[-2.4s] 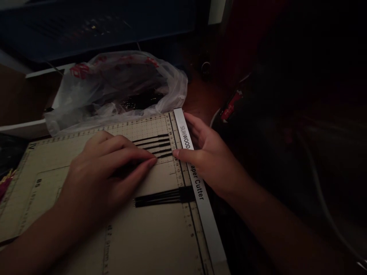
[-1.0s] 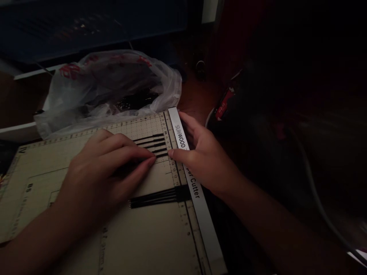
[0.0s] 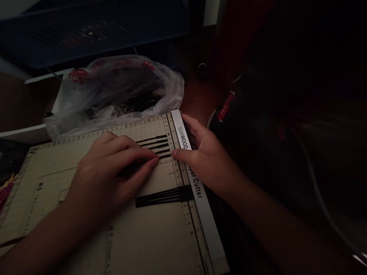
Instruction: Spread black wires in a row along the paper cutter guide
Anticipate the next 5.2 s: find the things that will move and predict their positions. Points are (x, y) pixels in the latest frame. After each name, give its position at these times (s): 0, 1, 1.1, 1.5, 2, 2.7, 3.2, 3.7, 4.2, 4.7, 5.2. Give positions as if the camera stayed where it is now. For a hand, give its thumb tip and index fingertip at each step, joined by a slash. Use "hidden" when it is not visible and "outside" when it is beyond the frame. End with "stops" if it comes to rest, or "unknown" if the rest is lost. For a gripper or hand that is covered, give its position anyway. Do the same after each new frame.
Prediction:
left hand: (155, 159)/(156, 162) (155, 159)/(154, 163) (155, 160)/(155, 163) (155, 160)/(155, 163) (149, 151)/(150, 153) (152, 151)/(151, 154) (151, 152)/(153, 154) (149, 152)/(151, 155) (150, 152)/(152, 155) (148, 152)/(150, 153) (148, 147)/(150, 147)
right hand: (171, 152)/(173, 113) (171, 151)/(173, 113) (171, 151)/(172, 113) (172, 150)/(172, 113) (169, 146)/(174, 113) (169, 148)/(173, 113) (169, 148)/(174, 113) (170, 148)/(173, 113) (170, 146)/(174, 113) (169, 145)/(173, 114) (167, 142)/(175, 113)

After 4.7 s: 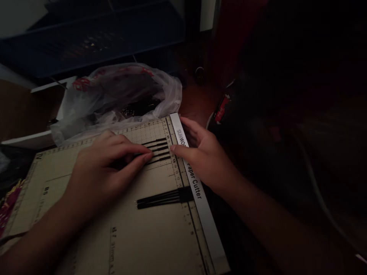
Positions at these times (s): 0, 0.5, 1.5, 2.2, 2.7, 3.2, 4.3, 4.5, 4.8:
black wire with thick end: hidden hidden hidden (161, 199) (145, 183) (147, 175) (150, 171) stops
left hand: (149, 155)/(150, 156) (149, 150)/(150, 150) (148, 154)/(151, 157) (165, 191)/(168, 195) (149, 180)/(152, 184) (150, 171)/(151, 174) (153, 169)/(152, 174) stops
right hand: (169, 148)/(172, 117) (167, 145)/(174, 116) (168, 144)/(173, 118) (168, 147)/(173, 120) (168, 153)/(172, 119) (170, 163)/(170, 117) stops

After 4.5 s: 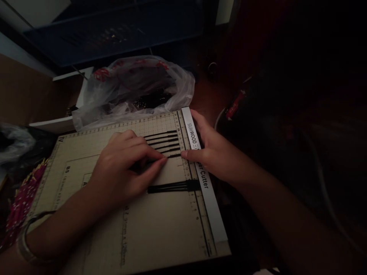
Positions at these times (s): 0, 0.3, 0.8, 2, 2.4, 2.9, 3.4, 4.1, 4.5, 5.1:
black wire with thick end: hidden hidden hidden hidden hidden hidden hidden (174, 186) (176, 191) (163, 177)
left hand: (165, 158)/(161, 163) (165, 157)/(162, 163) (166, 157)/(164, 162) (167, 157)/(164, 163) (167, 157)/(164, 162) (167, 157)/(166, 159) (168, 157)/(166, 158) (172, 176)/(175, 183) (175, 187)/(178, 193) (164, 177)/(167, 181)

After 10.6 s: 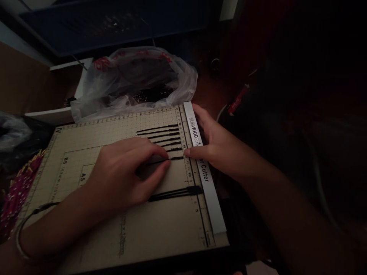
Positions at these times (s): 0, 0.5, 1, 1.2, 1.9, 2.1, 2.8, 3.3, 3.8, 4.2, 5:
black wire with thick end: hidden hidden hidden hidden hidden hidden (178, 190) (175, 185) (168, 186) (166, 185) (161, 172)
left hand: (166, 160)/(166, 162) (166, 159)/(164, 163) (166, 157)/(166, 161) (167, 157)/(167, 160) (165, 157)/(166, 161) (167, 159)/(167, 161) (183, 189)/(190, 192) (178, 182)/(179, 189) (169, 184)/(170, 191) (165, 183)/(169, 188) (162, 172)/(165, 174)
right hand: (182, 152)/(179, 104) (184, 152)/(181, 104) (183, 151)/(183, 102) (183, 151)/(183, 102) (183, 151)/(179, 105) (182, 151)/(180, 103) (186, 150)/(178, 105) (181, 139)/(183, 105) (180, 131)/(182, 112) (183, 150)/(188, 114) (179, 164)/(188, 110)

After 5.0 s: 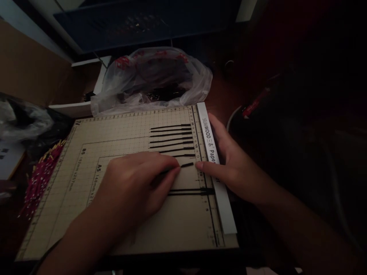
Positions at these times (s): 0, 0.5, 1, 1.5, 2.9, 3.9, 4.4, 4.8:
right hand: (192, 162)/(202, 110) (194, 159)/(202, 110) (192, 159)/(203, 110) (191, 159)/(202, 111) (200, 154)/(201, 112) (203, 143)/(201, 112) stops

